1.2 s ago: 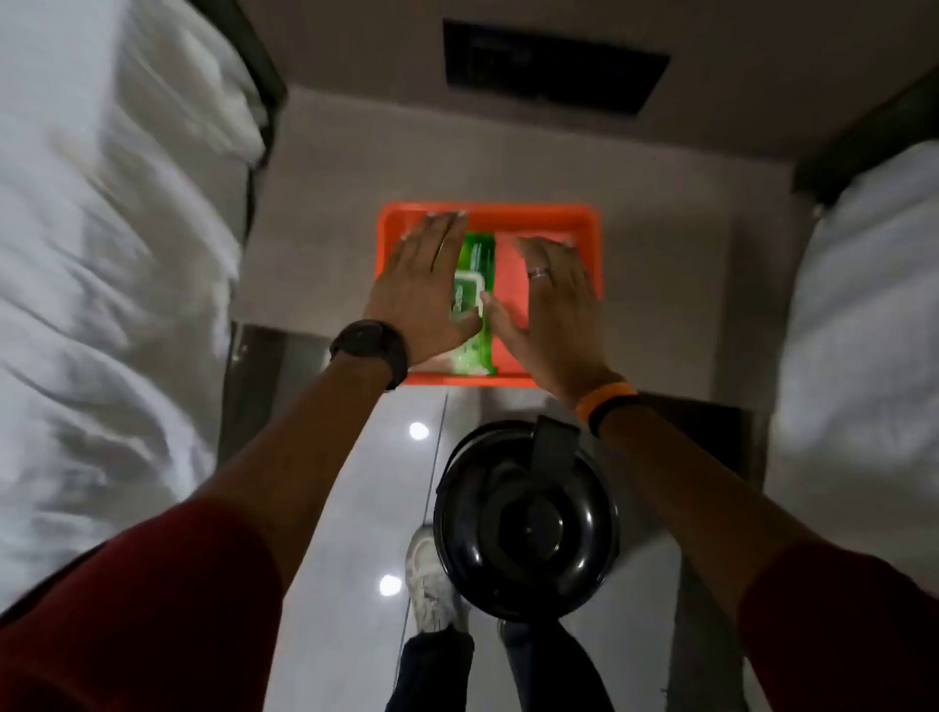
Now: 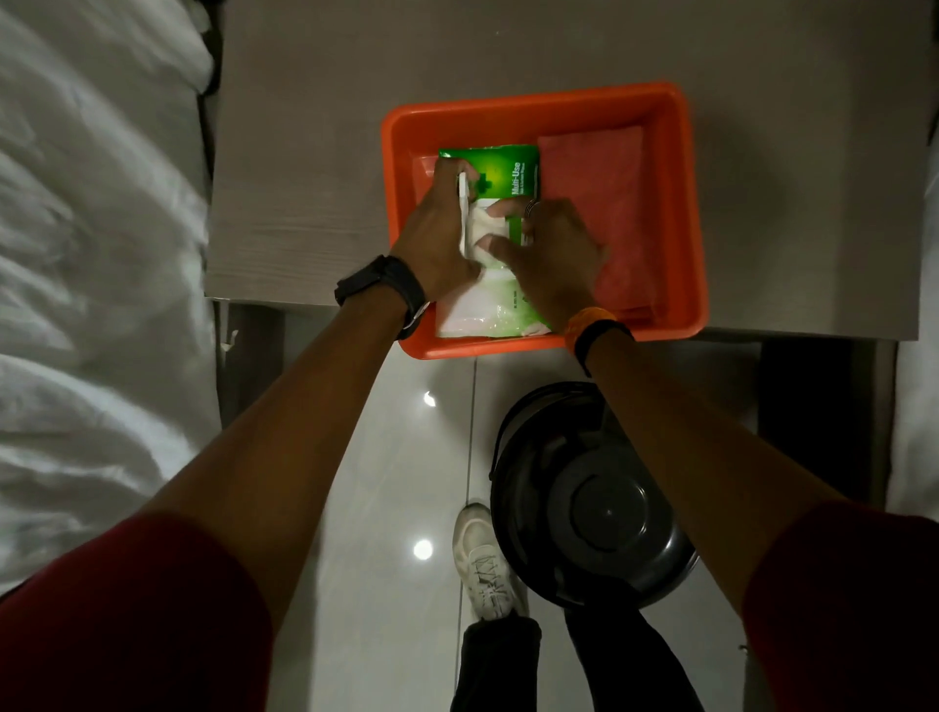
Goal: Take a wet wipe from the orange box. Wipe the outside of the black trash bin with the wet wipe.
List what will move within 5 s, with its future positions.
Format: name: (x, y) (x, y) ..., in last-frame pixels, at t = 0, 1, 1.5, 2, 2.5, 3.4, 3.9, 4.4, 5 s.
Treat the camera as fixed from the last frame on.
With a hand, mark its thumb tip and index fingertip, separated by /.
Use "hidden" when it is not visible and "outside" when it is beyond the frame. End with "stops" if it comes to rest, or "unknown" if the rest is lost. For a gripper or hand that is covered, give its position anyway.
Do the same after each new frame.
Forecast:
green Dettol wet wipe pack: (489, 242) (465, 237) stops
white wet wipe: hidden (701, 457) (759, 506) (732, 517) (786, 527) (654, 464) (618, 460) (647, 525) (648, 510)
black pedal trash bin: (594, 499) (594, 499) (594, 499) (594, 499) (584, 486) (575, 527) (586, 546) (573, 564) (579, 532)
left hand: (481, 272)/(469, 181) (684, 425)/(676, 409) (742, 499)/(750, 494) (720, 499)/(733, 507) (712, 526)/(705, 484) (596, 595)/(584, 550) (611, 602)/(600, 556) (606, 540)/(592, 518) (652, 525)/(629, 519)
right hand: (482, 241)/(498, 216) (722, 460)/(711, 428) (783, 528)/(778, 500) (747, 522)/(743, 489) (791, 523)/(794, 521) (654, 481)/(659, 454) (623, 468)/(604, 447) (647, 544)/(640, 501) (647, 539)/(649, 492)

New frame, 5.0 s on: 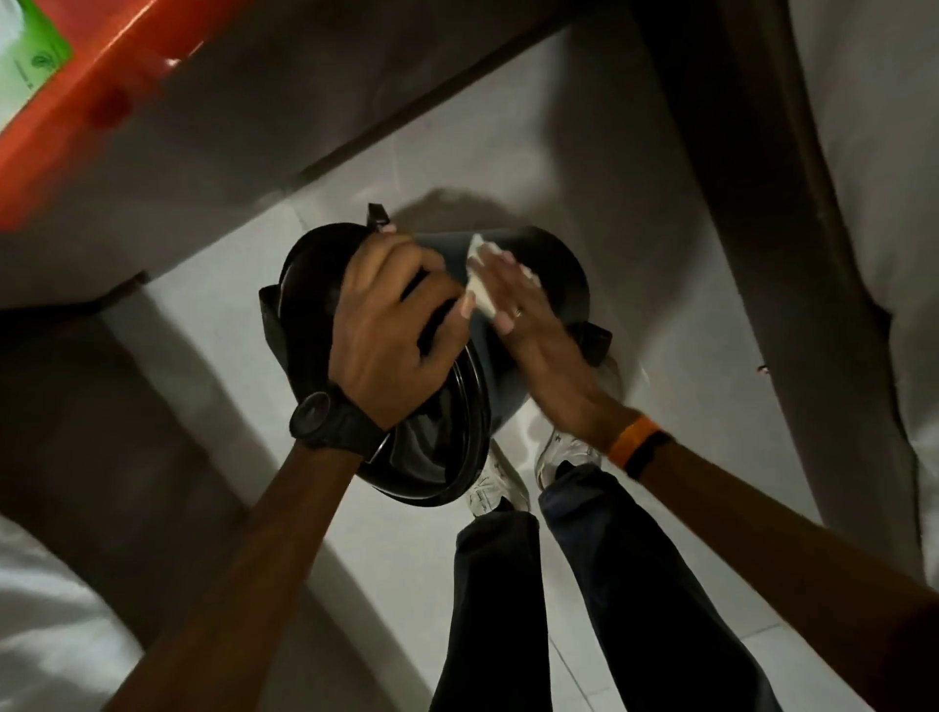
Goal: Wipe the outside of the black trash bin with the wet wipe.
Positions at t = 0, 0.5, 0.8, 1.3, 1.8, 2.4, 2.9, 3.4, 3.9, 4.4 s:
white wet wipe: (484, 276) (510, 286) (567, 251) (473, 224) (545, 269) (589, 252) (615, 332) (645, 422) (611, 482) (614, 457)
black pedal trash bin: (423, 352) (435, 359) (441, 347) (446, 351) (433, 317) (448, 326) (424, 341) (427, 347) (380, 397) (380, 397)
left hand: (463, 288)/(448, 300) (393, 226)/(364, 278) (380, 195)/(362, 241) (413, 189)/(388, 229) (337, 160)/(339, 182) (373, 159)/(353, 176) (555, 310)/(523, 314) (587, 365)/(587, 366) (412, 388)/(360, 335) (224, 399)/(168, 342)
right hand: (493, 311)/(480, 254) (499, 342)/(490, 281) (558, 277)/(569, 239) (508, 217)/(486, 213) (533, 309)/(550, 258) (589, 270)/(596, 255) (510, 428)/(492, 428) (649, 431)/(657, 411) (627, 480)/(608, 456) (635, 469)/(627, 436)

